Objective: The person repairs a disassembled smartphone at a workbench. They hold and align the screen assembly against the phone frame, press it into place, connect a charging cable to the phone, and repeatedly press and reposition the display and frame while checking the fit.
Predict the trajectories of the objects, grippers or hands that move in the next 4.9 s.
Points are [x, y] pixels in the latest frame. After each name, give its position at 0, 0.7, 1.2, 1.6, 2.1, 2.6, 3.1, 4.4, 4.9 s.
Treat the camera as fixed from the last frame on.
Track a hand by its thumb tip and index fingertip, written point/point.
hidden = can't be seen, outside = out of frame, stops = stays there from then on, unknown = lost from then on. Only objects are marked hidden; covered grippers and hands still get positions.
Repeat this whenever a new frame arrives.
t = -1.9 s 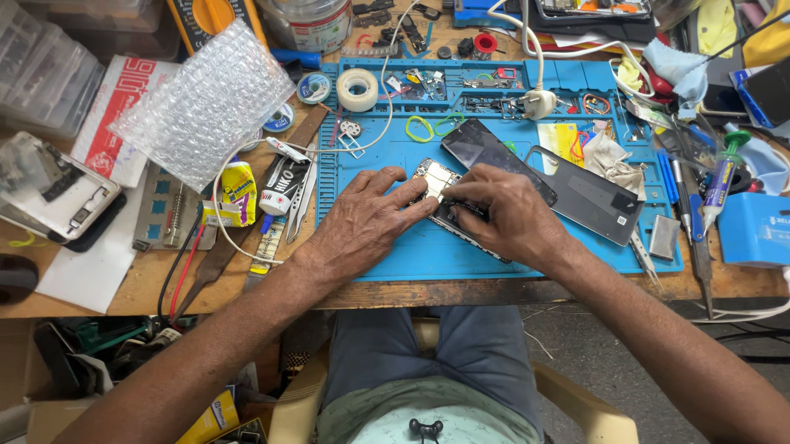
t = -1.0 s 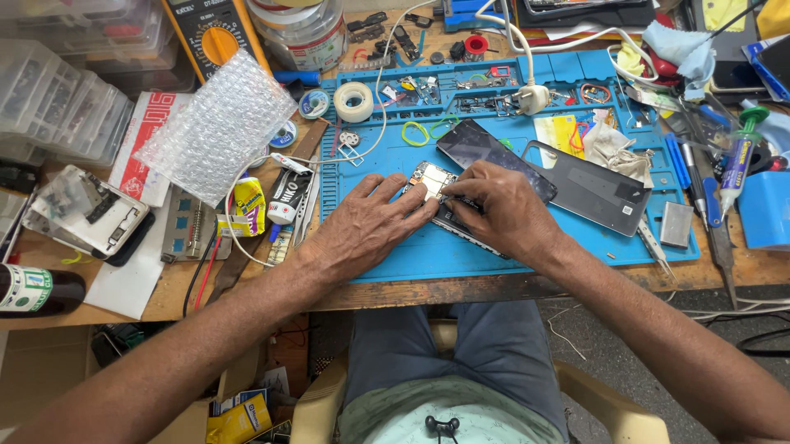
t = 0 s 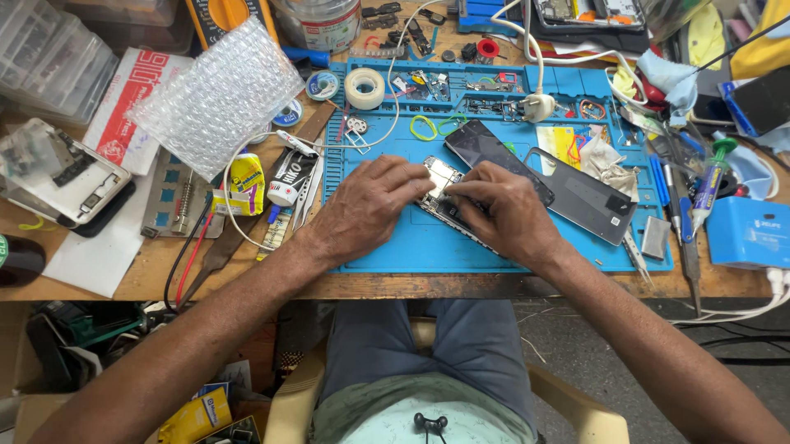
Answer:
left hand: [400, 204]/[428, 182] [452, 189]/[443, 187] [446, 189]/[439, 188] [417, 196]/[429, 179] [406, 195]/[427, 175] [407, 197]/[429, 176] [407, 196]/[432, 176] [415, 205]/[436, 189] [428, 215]/[450, 162]
right hand: [460, 202]/[449, 190] [460, 195]/[461, 189] [460, 197]/[457, 187] [461, 202]/[454, 190] [460, 208]/[449, 194] [466, 221]/[448, 199] [467, 211]/[450, 196] [466, 218]/[449, 198] [480, 212]/[465, 190]

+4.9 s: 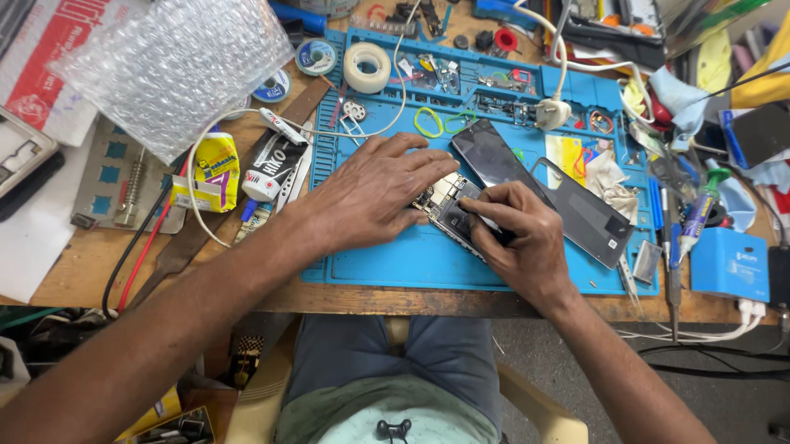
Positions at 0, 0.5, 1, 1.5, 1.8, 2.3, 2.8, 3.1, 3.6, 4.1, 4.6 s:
left hand: [420, 220]/[451, 165] [406, 267]/[421, 210] [407, 272]/[419, 224] [417, 279]/[439, 227] [416, 280]/[435, 228] [405, 259]/[433, 229] [405, 251]/[435, 222] [398, 252]/[428, 224] [394, 242]/[426, 222] stops
right hand: [475, 221]/[463, 197] [474, 247]/[457, 225] [470, 254]/[450, 230] [470, 250]/[449, 229] [465, 246]/[451, 227] [459, 243]/[450, 225] [458, 235]/[444, 222] [461, 236]/[446, 223] [463, 237]/[443, 224] [460, 230]/[444, 220] [459, 221]/[447, 214]

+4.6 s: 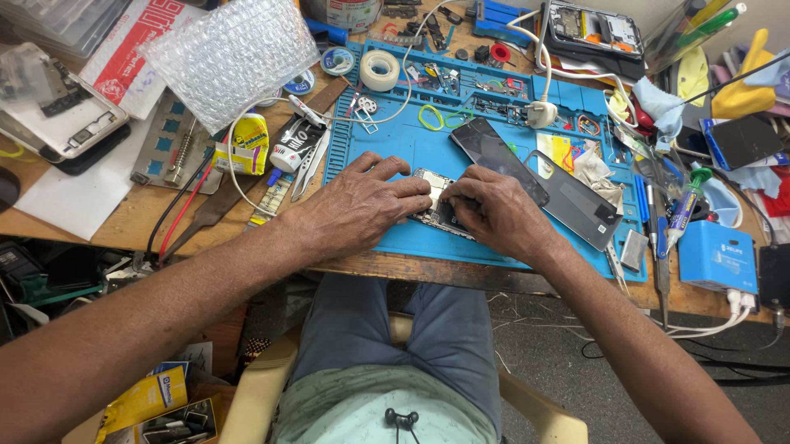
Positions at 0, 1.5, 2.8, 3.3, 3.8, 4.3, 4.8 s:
left hand: [399, 215]/[427, 202] [407, 225]/[427, 201] [402, 220]/[428, 201] [401, 219]/[429, 201] [404, 221]/[429, 200] [407, 219]/[433, 197] [416, 239]/[435, 202]
right hand: [457, 204]/[447, 198] [455, 209]/[449, 198] [469, 223]/[447, 206] [470, 223]/[446, 207] [466, 234]/[445, 209] [483, 215]/[455, 198] [593, 226]/[590, 203]

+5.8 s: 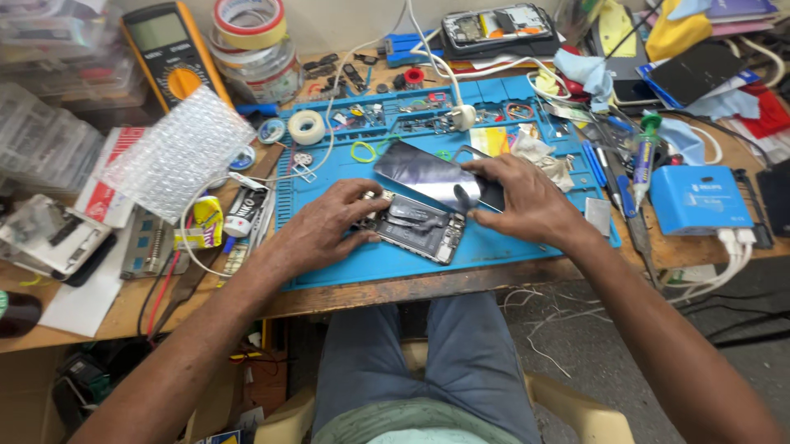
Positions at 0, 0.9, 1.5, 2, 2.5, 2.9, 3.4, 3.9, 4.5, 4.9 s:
white charging cable: hidden [695, 297] [678, 325] [685, 363] [671, 362] [644, 392] [646, 379] [627, 313] [619, 311] [621, 289]
left hand: [373, 241]/[384, 205] [455, 373]/[462, 346] [489, 388]/[501, 360] [601, 378]/[599, 374] outside [504, 303]/[538, 312] [537, 338]/[544, 345] [450, 276]/[452, 238] [451, 281]/[452, 238] [449, 282]/[453, 241]
right hand: [470, 214]/[465, 164] [706, 276]/[711, 258] [648, 325]/[653, 326] unknown

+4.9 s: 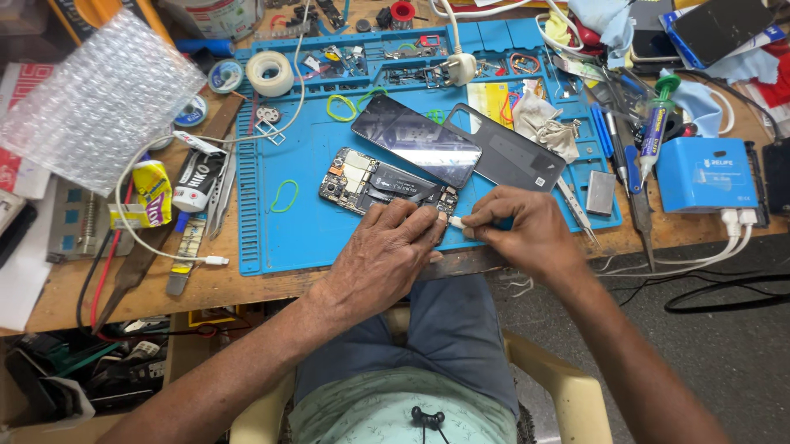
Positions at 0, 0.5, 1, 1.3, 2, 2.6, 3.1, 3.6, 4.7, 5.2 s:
open smartphone frame with battery: [389, 189] [387, 191] [385, 191] [384, 188] [379, 190] [372, 199] [342, 187] [350, 188] [382, 202] [382, 204]
white charging cable: [623, 276] [621, 292] [611, 296] [559, 307] stops
left hand: [436, 261]/[443, 217] [437, 250]/[441, 215] [436, 250]/[438, 217] [427, 249]/[437, 214] [433, 250]/[433, 213] [404, 267]/[410, 241] [365, 240]/[375, 222] [368, 245]/[382, 219] [409, 267]/[424, 220] [381, 227]/[377, 188]
right hand: [472, 232]/[464, 221] [461, 230]/[461, 211] [465, 214]/[467, 192] [467, 205]/[469, 180] [450, 192]/[462, 161] [483, 232]/[475, 216] [474, 349]/[472, 341] [476, 354]/[471, 343] [494, 331]/[486, 319] [430, 245]/[430, 208]

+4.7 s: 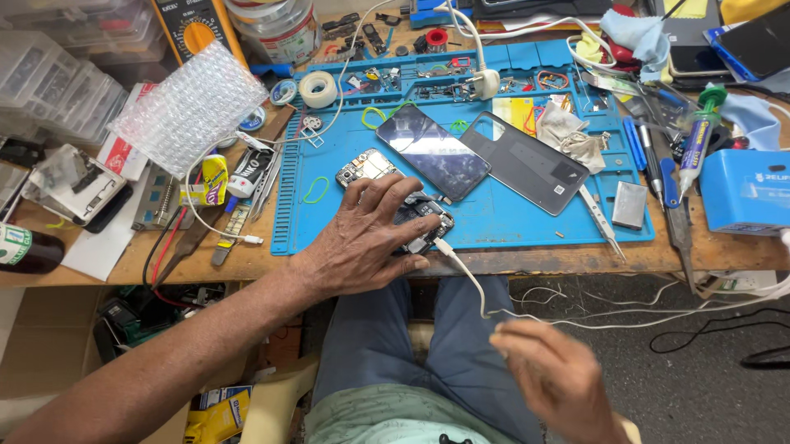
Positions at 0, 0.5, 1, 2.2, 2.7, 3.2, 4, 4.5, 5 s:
open smartphone frame with battery: [395, 200] [398, 202] [401, 204] [363, 202] [397, 203] stops
left hand: [420, 268]/[436, 221] [393, 223]/[392, 186] [372, 221]/[379, 176] [330, 220]/[343, 179] [372, 229]/[377, 176] [378, 238]/[374, 179] [384, 236]/[382, 177] [426, 285]/[431, 213] [427, 301]/[437, 217]
right hand: [507, 346]/[497, 331] [442, 248]/[445, 211] [418, 267]/[443, 213] [385, 260]/[426, 239] [410, 260]/[434, 217] [416, 272]/[442, 223] [417, 282]/[444, 228] [470, 232]/[466, 201] [470, 232]/[468, 203]

